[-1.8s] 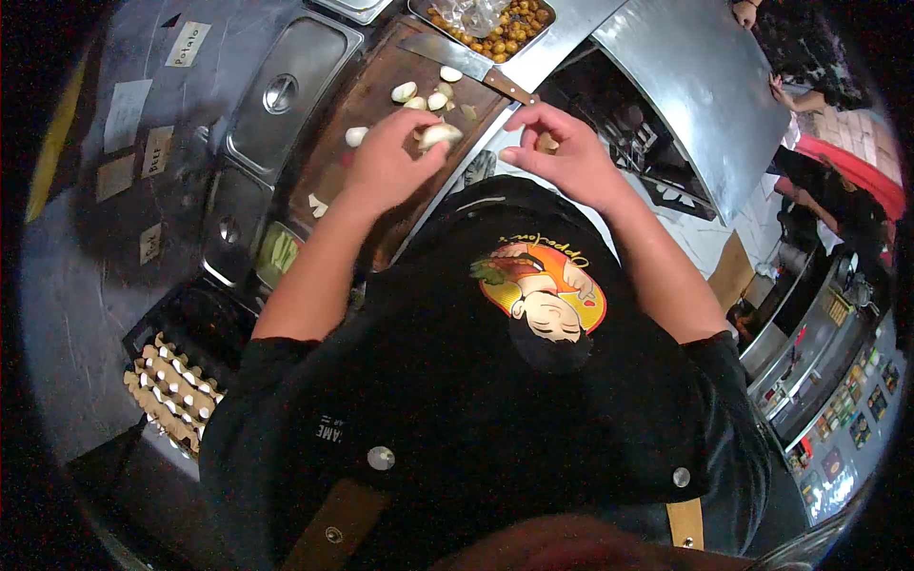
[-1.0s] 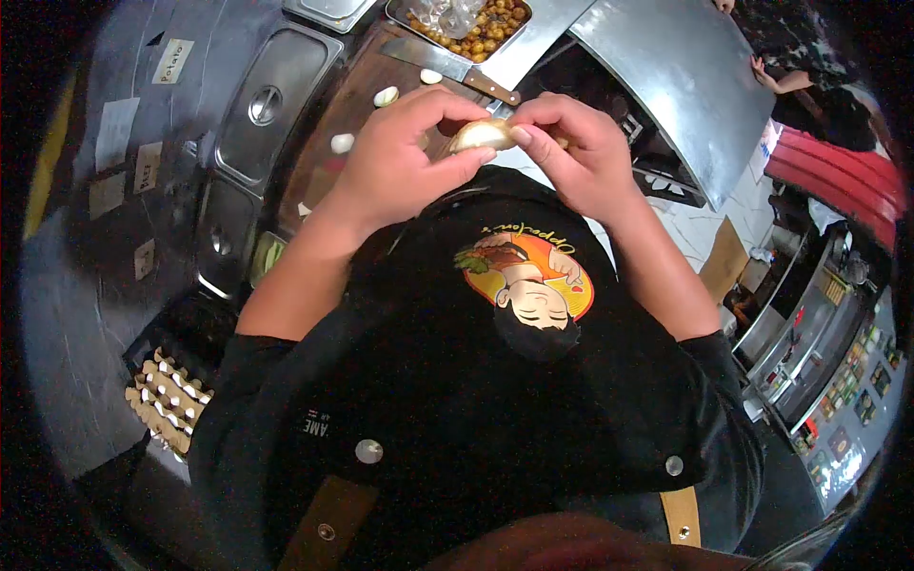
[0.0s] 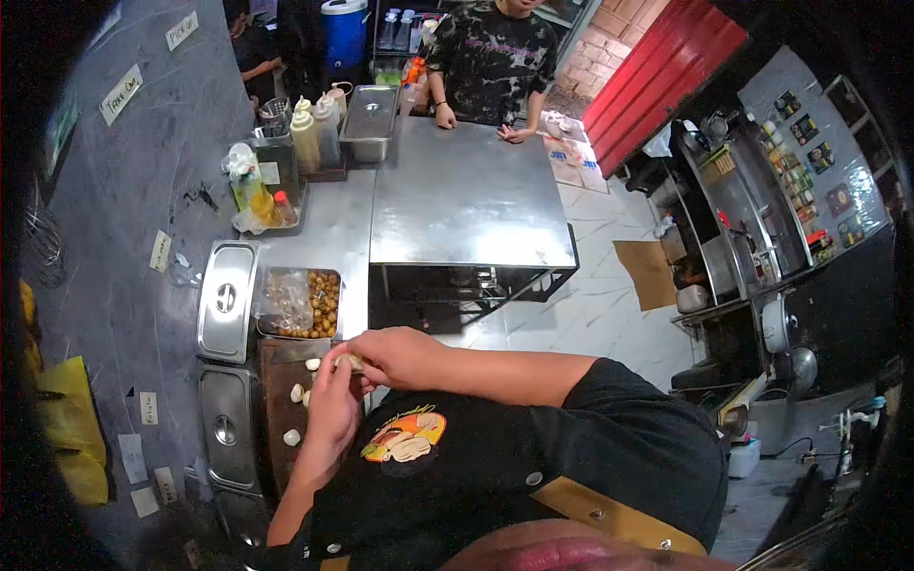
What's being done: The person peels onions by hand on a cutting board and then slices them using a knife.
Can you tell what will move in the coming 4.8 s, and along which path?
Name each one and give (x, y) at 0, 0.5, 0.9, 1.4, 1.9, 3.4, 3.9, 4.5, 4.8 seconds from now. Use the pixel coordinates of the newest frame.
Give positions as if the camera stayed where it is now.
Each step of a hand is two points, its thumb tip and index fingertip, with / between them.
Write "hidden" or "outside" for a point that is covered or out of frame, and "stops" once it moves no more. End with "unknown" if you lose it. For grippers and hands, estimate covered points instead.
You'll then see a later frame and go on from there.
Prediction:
white onion half: (348, 363) (363, 377) (320, 440) stops
white onion half: (297, 393) (297, 393) (297, 393) (294, 392) (300, 388) (366, 350) (381, 348) (468, 341) (524, 323)
bunch of onion skins and outer layers: hidden hidden (402, 350) (395, 352) (402, 362) hidden hidden hidden (549, 313)
left hand: (345, 357)/(351, 341) (369, 387)/(360, 358) (327, 441)/(314, 435) (299, 397)/(286, 388) (305, 385)/(296, 383) (372, 354)/(363, 333) (385, 353)/(378, 336) (468, 350)/(464, 327) (519, 326)/(507, 304)
right hand: (361, 364)/(346, 349) (376, 358)/(360, 347) (400, 346)/(390, 346) (375, 333)/(383, 346) (385, 351)/(397, 357) (378, 340)/(375, 333) (401, 342)/(396, 335) (482, 331)/(477, 322) (533, 323)/(528, 310)

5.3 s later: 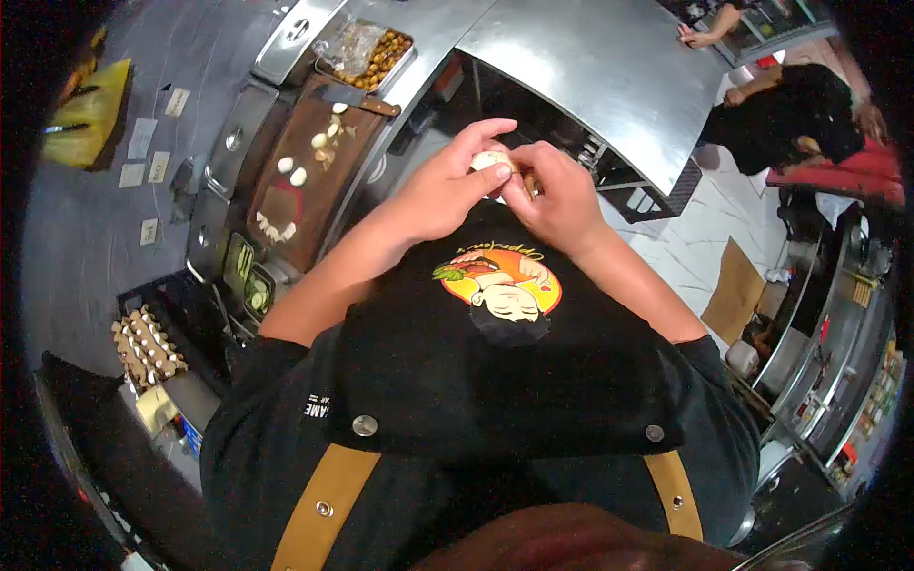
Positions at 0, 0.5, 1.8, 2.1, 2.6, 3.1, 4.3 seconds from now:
white onion half: (490, 163) (404, 177) hidden (302, 148) stops
white onion half: (318, 140) (318, 140) (300, 116) (295, 112) (296, 110) (307, 111) (322, 125)
bunch of onion skins and outer layers: (531, 183) (447, 144) (364, 129) (332, 105) hidden hidden hidden
left hand: (507, 164)/(516, 129) (398, 185)/(401, 149) (295, 118)/(308, 106) (299, 117)/(306, 97) (303, 122)/(305, 93) (312, 123)/(318, 92) (329, 134)/(338, 109)
right hand: (506, 175)/(511, 156) (447, 141)/(442, 135) (359, 113)/(364, 116) (311, 121)/(314, 101) (313, 110)/(312, 101) (325, 110)/(326, 101) (345, 137)/(338, 112)

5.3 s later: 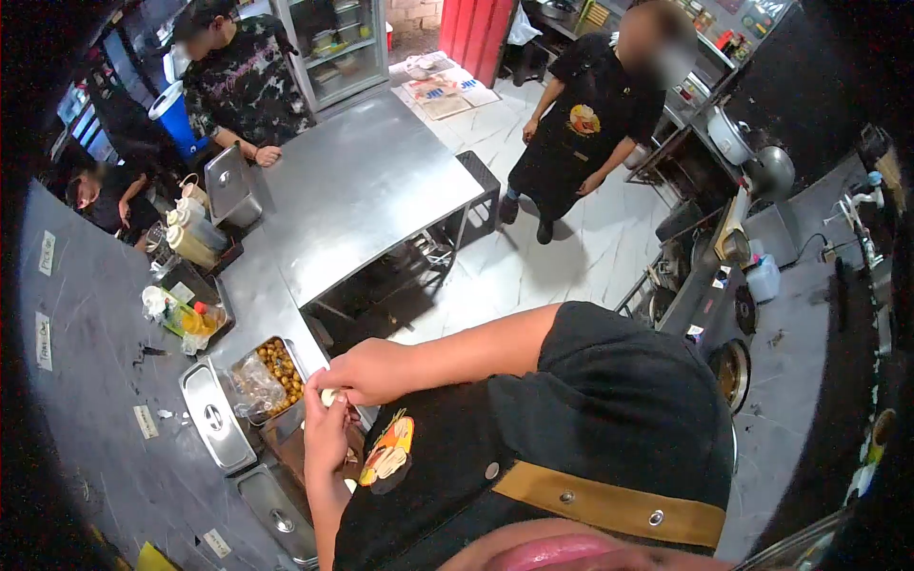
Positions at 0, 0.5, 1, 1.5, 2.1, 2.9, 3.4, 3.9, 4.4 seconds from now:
white onion half: (331, 395) (337, 405) (324, 471) stops
bunch of onion skins and outer layers: hidden hidden (355, 379) (340, 400) (364, 384) (364, 386) (363, 391) (358, 388) (340, 406)
bunch of brown onion skin scraps: (346, 449) (346, 449) (346, 449) hidden hidden hidden hidden (292, 445) (310, 465)
left hand: (340, 391)/(324, 367) (356, 421)/(339, 399) (323, 470)/(312, 470) (338, 445)/(330, 449) (319, 412)/(296, 416) (307, 420)/(301, 422) (305, 417)/(302, 422) (271, 444)/(279, 445) (290, 462)/(291, 459)
right hand: (344, 393)/(322, 384) (346, 388)/(328, 384) (344, 379)/(338, 378) (331, 401)/(326, 401) (354, 383)/(348, 383) (354, 386)/(350, 386) (353, 389)/(349, 391) (349, 386)/(342, 388) (313, 388)/(323, 405)

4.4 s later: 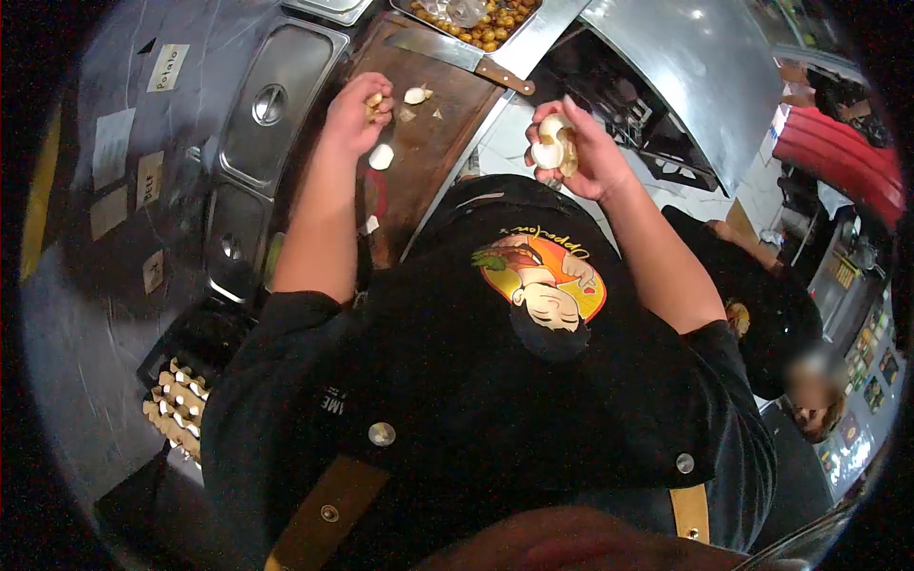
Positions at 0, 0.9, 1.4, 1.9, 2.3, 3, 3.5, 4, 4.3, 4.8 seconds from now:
yellowish onion end piece: hidden hidden (384, 125) hidden hidden (374, 108) hidden hidden hidden hidden
white onion end piece: (416, 96) (416, 96) (416, 96) (416, 96) (414, 99) (381, 72) hidden hidden hidden hidden
bunch of onion skins and outer layers: (553, 146) (450, 142) (450, 106) (454, 105) (457, 104) (450, 105) (498, 117) (637, 154) (738, 197) (799, 263)
bunch of brown onion skin scraps: (376, 103) (386, 107) (392, 109) hidden hidden (386, 92) (435, 89) (490, 89) (524, 92) (744, 145)
left hand: (378, 80)/(383, 79) (405, 128)/(398, 131) (394, 85)/(399, 93) (412, 84)/(413, 82) (417, 99)/(413, 89) (386, 81)/(394, 63) (425, 81)/(419, 81) (439, 81)/(430, 89) (552, 64)/(548, 74) (753, 142)/(751, 142)
right hand: (565, 99)/(537, 116) (425, 115)/(420, 125) (440, 115)/(444, 103) (442, 117)/(444, 110) (451, 111)/(452, 101) (446, 116)/(449, 109) (469, 108)/(472, 107) (620, 118)/(620, 122) (745, 162)/(742, 164) (810, 242)/(809, 237)

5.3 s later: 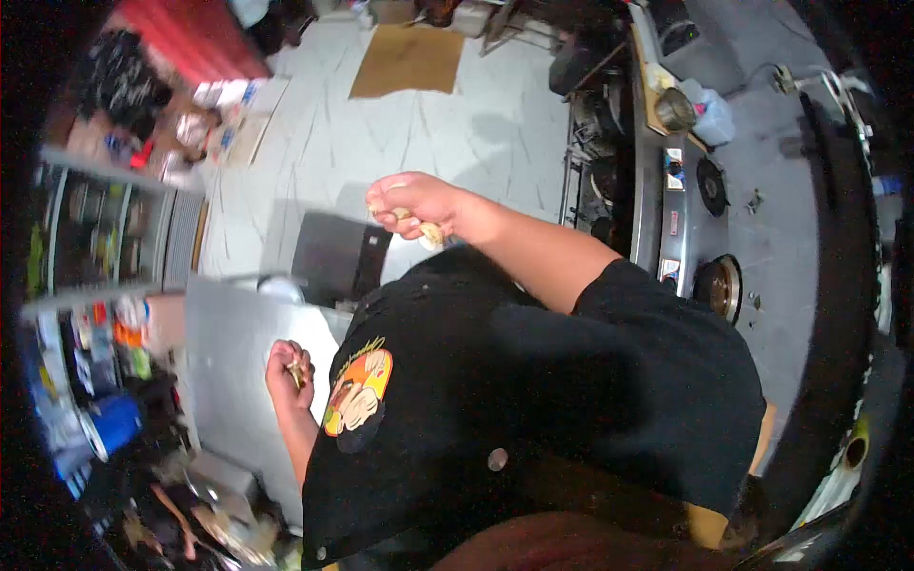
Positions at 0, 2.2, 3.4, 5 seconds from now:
left hand: (288, 350)/(287, 351) outside/(588, 2) outside (693, 163)/(686, 181)
right hand: (376, 203)/(374, 203) (604, 22)/(604, 24) outside (591, 215)/(585, 226)

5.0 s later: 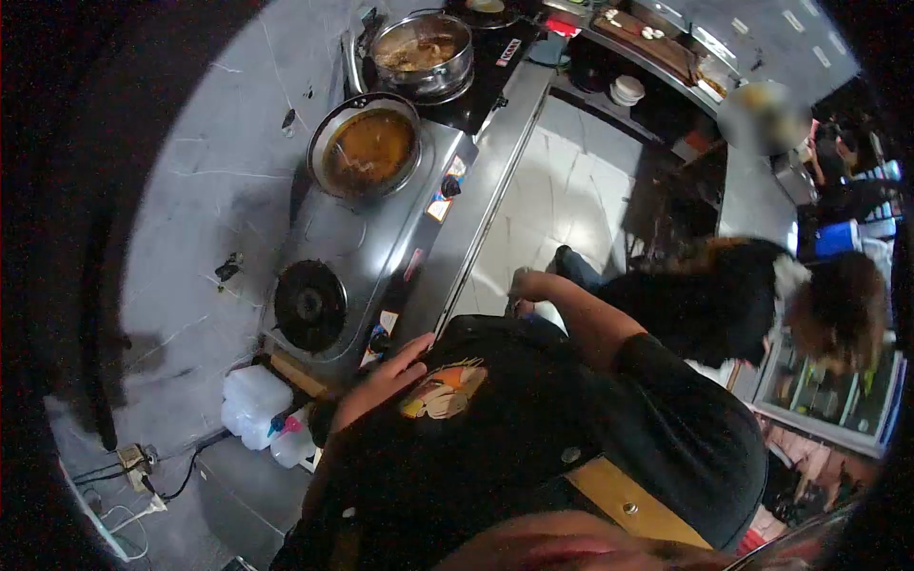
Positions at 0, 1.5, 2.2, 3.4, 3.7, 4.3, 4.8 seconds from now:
left hand: (425, 365)/(434, 335) (510, 110)/(512, 121) (488, 128)/(491, 132) (505, 99)/(514, 105) (563, 123)/(563, 132) (749, 16)/(751, 23) outside
right hand: (511, 303)/(513, 291) (661, 206)/(657, 213) (682, 175)/(680, 181) (673, 207)/(663, 206) (683, 189)/(680, 189) (685, 192)/(686, 195) (663, 172)/(659, 180)

